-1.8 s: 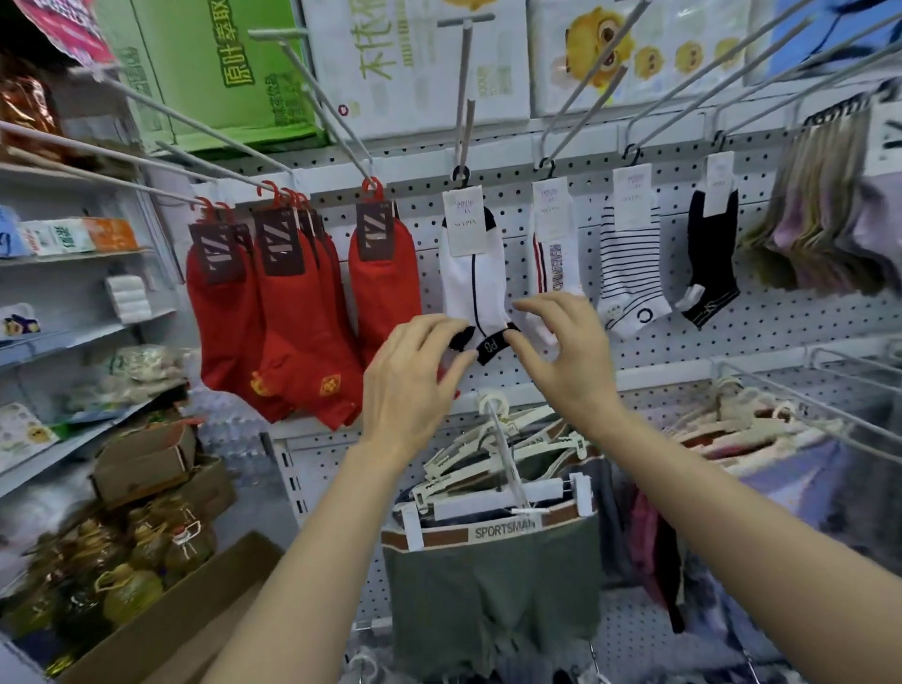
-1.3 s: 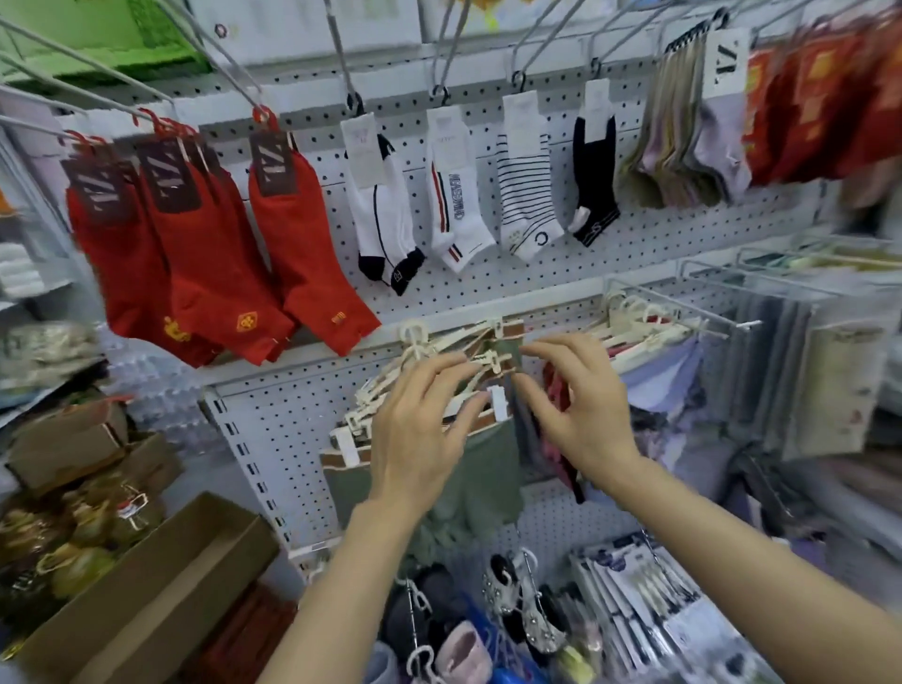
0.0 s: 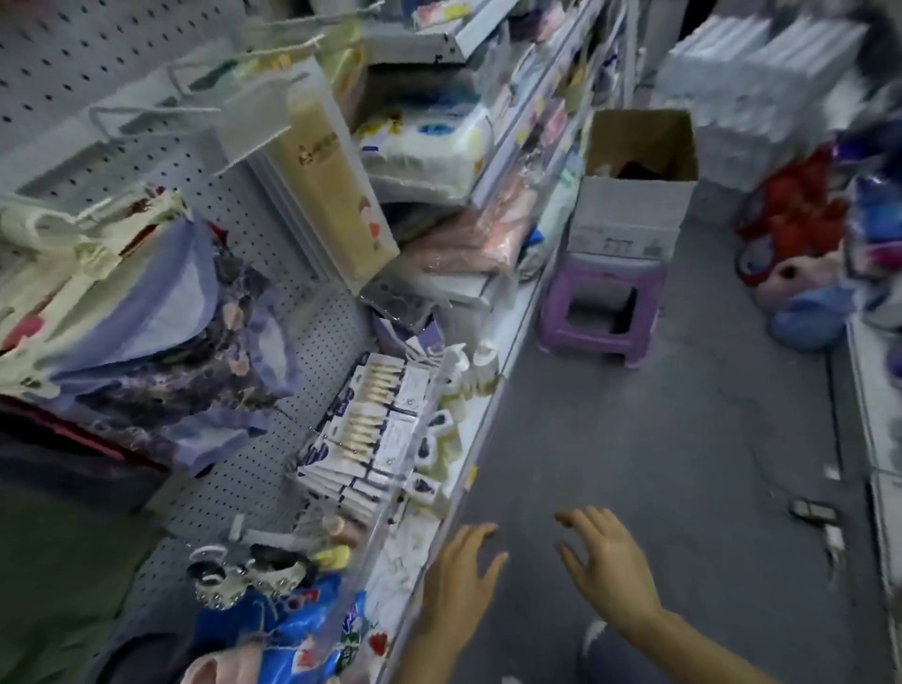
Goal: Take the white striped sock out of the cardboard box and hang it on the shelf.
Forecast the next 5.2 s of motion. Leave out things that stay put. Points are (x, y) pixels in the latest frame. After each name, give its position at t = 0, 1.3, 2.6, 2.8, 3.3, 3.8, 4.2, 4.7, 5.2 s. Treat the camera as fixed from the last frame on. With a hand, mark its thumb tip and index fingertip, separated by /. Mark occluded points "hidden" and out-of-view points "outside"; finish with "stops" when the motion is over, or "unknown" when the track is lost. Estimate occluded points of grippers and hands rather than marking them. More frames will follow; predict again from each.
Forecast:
white sock with red and black stripes: hidden (642, 124) (628, 162) (654, 150) (654, 152) (655, 149) (657, 137) (663, 86) (673, 50)
white sock with black trim: hidden (591, 214) (591, 214) (591, 214) (598, 201) (607, 196) (621, 165) (625, 100) (623, 75)
left hand: (513, 546)/(500, 526) (645, 189)/(648, 178) (630, 184)/(619, 183) (648, 177)/(648, 163) (602, 193)/(591, 199) (606, 190)/(611, 196) (618, 162)/(613, 158) (614, 86)/(617, 84) (615, 60)/(592, 48)
right hand: (562, 559)/(558, 525) (682, 200)/(684, 183) (645, 162)/(650, 162) (646, 163)/(649, 174) (659, 160)/(658, 161) (658, 156)/(658, 157) (661, 143)/(661, 145) (663, 89)/(664, 84) (665, 40)/(668, 15)

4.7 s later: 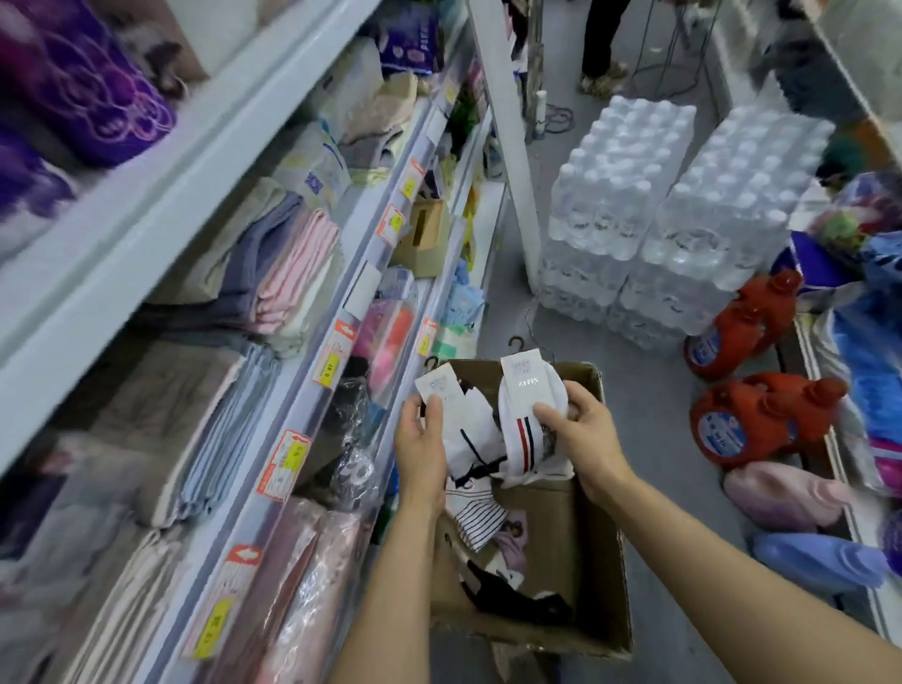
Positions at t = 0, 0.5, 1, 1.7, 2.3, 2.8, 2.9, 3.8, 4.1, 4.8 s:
white sock with red and black stripes: (530, 420) (499, 605) outside hidden hidden hidden hidden hidden hidden hidden
white sock with black trim: (464, 423) (382, 614) outside hidden hidden hidden hidden hidden hidden hidden
left hand: (437, 396)/(443, 390) (348, 597)/(271, 577) unknown
right hand: (534, 406)/(537, 383) (483, 537)/(477, 470) outside unknown

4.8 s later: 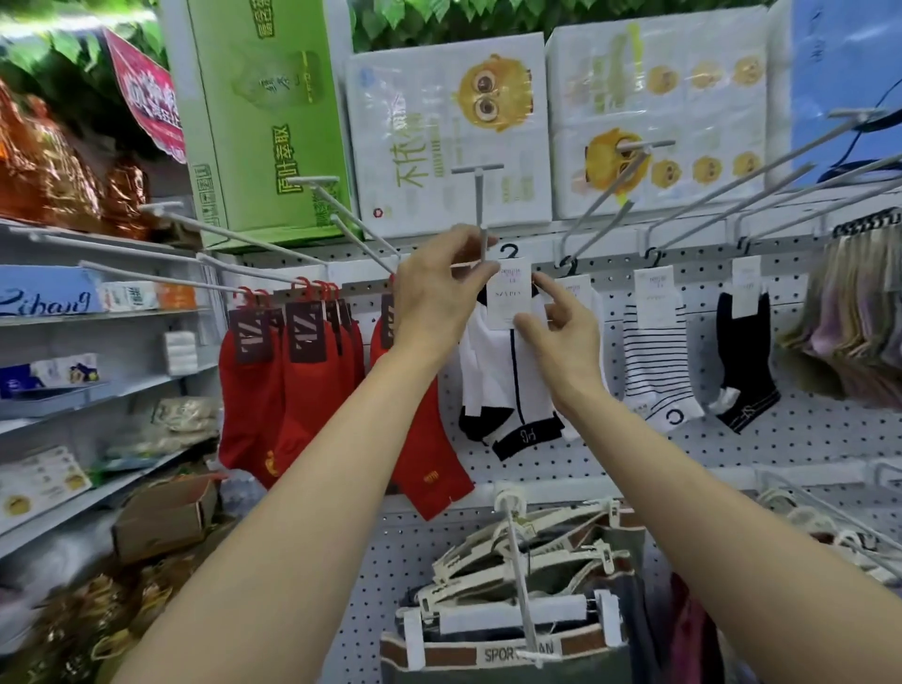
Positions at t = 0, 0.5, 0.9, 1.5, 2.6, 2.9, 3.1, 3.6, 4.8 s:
white sock with black trim: (513, 360) (508, 364) (501, 370) (498, 371) (482, 382) (482, 382) hidden hidden hidden
left hand: (491, 261)/(488, 242) (488, 257)/(486, 253) (487, 257)/(480, 258) (479, 268)/(475, 253) outside outside unknown
right hand: (523, 317)/(527, 270) (512, 325)/(518, 280) (502, 336)/(505, 293) (519, 354)/(519, 317) outside unknown

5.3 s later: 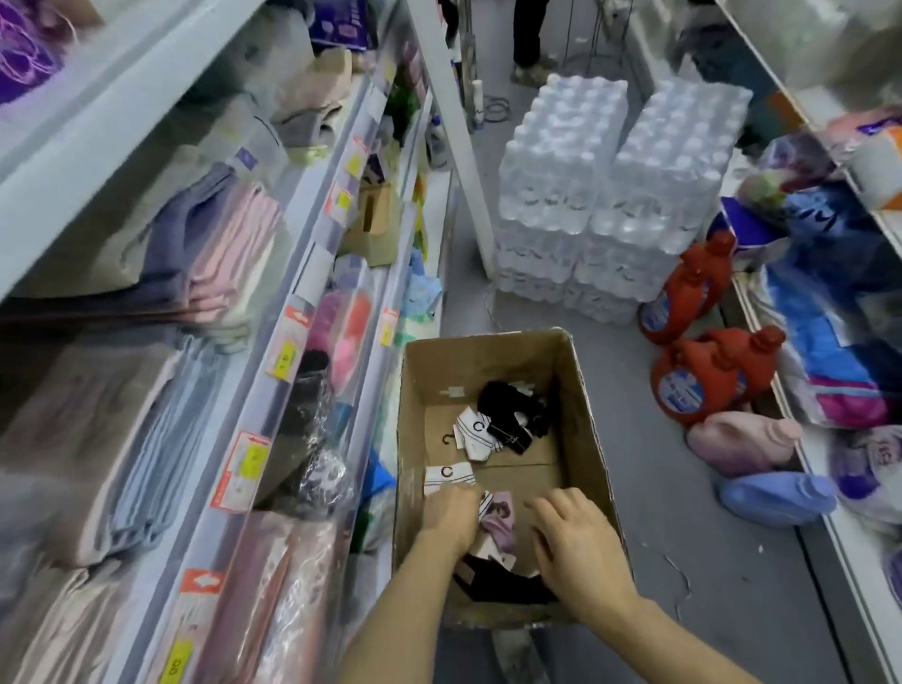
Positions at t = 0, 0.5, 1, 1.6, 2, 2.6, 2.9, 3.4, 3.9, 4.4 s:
white sock with thin black stripes: (450, 478) (450, 478) (480, 486) (482, 513) (473, 495) (465, 415) (487, 455) (423, 660) hidden hidden
white sock with thin black stripes: (475, 433) (475, 433) (469, 444) (472, 435) (474, 429) (487, 405) (503, 400) (527, 589) hidden hidden
left hand: (464, 505)/(477, 491) (463, 482)/(463, 472) (465, 484)/(458, 490) (474, 491)/(435, 486) (460, 466)/(465, 467) (462, 408)/(477, 386) (475, 419)/(486, 403) (370, 660)/(354, 634) unknown
right hand: (533, 541)/(529, 520) (514, 483)/(503, 462) (457, 435)/(456, 417) (484, 446)/(479, 426) (474, 405)/(482, 398) (494, 361)/(499, 366) (500, 384)/(504, 369) (494, 510)/(495, 474) unknown

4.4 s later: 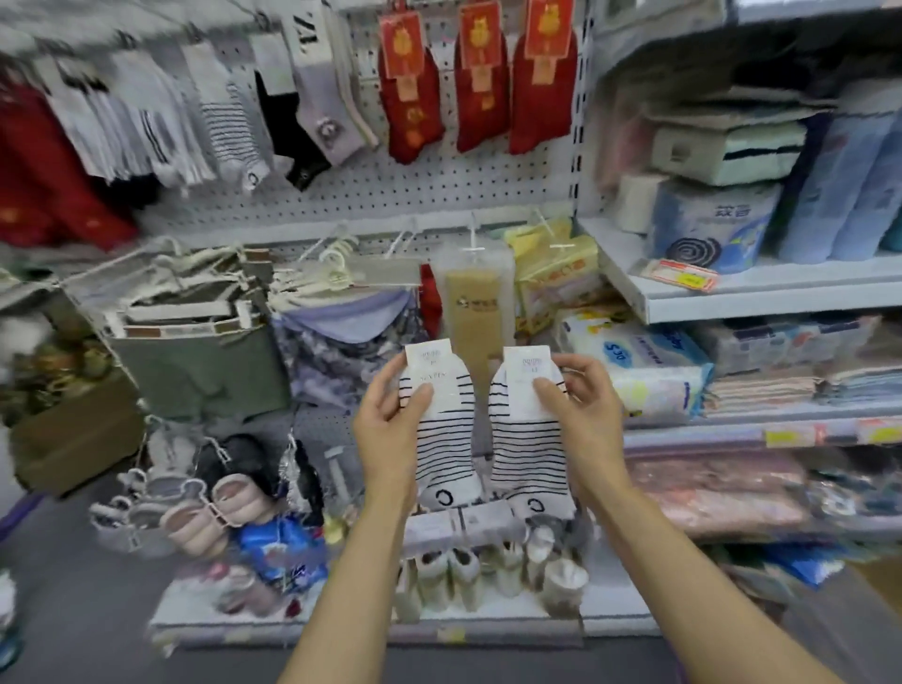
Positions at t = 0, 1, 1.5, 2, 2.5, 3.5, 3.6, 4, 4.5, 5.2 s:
white sock with thin black stripes: (441, 426) (137, 323) (137, 231) (151, 185) (185, 143) (207, 122) (210, 123) (204, 119) (192, 117) (192, 117)
white sock with thin black stripes: (530, 432) (206, 306) (197, 168) (203, 105) (171, 55) hidden hidden hidden hidden hidden
left hand: (428, 385)/(404, 355) (93, 273)/(46, 238) (90, 181)/(59, 148) (114, 133)/(81, 105) (152, 93)/(127, 73) outside outside (145, 66)/(139, 51) (140, 175)/(139, 159) (160, 426)/(188, 407)
right hand: (535, 380)/(548, 363) (203, 248)/(205, 209) (184, 114)/(177, 73) (193, 55)/(192, 19) (186, 60)/(189, 47) (204, 74)/(207, 43) (204, 71)/(209, 42) (192, 79)/(196, 53) (169, 161)/(177, 143) (176, 434)/(193, 426)

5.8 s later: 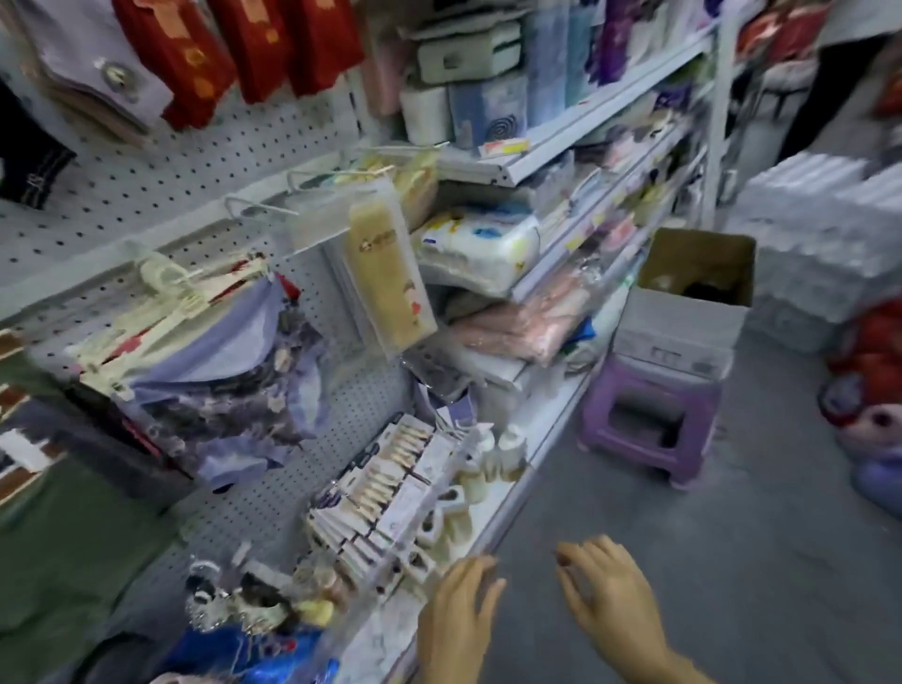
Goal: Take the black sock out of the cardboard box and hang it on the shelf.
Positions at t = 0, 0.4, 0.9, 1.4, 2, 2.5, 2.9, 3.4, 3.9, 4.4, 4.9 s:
black sock with white tag: hidden (700, 297) (700, 297) (700, 297) (700, 297) (698, 306) (683, 288) (676, 281) (682, 288) (691, 270) (685, 256)
black sock with white tag: hidden (714, 303) (714, 303) (714, 303) (714, 303) (714, 303) (693, 288) (691, 282) (693, 279) (704, 260) (709, 259)
left hand: (505, 576)/(503, 562) (639, 565)/(636, 540) (656, 419)/(655, 409) (687, 296)/(689, 295) (692, 272)/(691, 266) (687, 298)/(690, 295) (673, 290)/(676, 283) (672, 267)/(683, 277) (688, 281)/(688, 271) (695, 273)/(691, 271) (683, 253)/(689, 247)
right hand: (563, 551)/(559, 554) (710, 526)/(690, 532) (712, 422)/(702, 433) (705, 332)/(708, 324) (695, 300)/(699, 291) (678, 318)/(690, 315) (715, 280)/(716, 283) (695, 286)/(695, 281) (690, 266)/(689, 269) (709, 256)/(696, 264) (716, 255)/(712, 250)

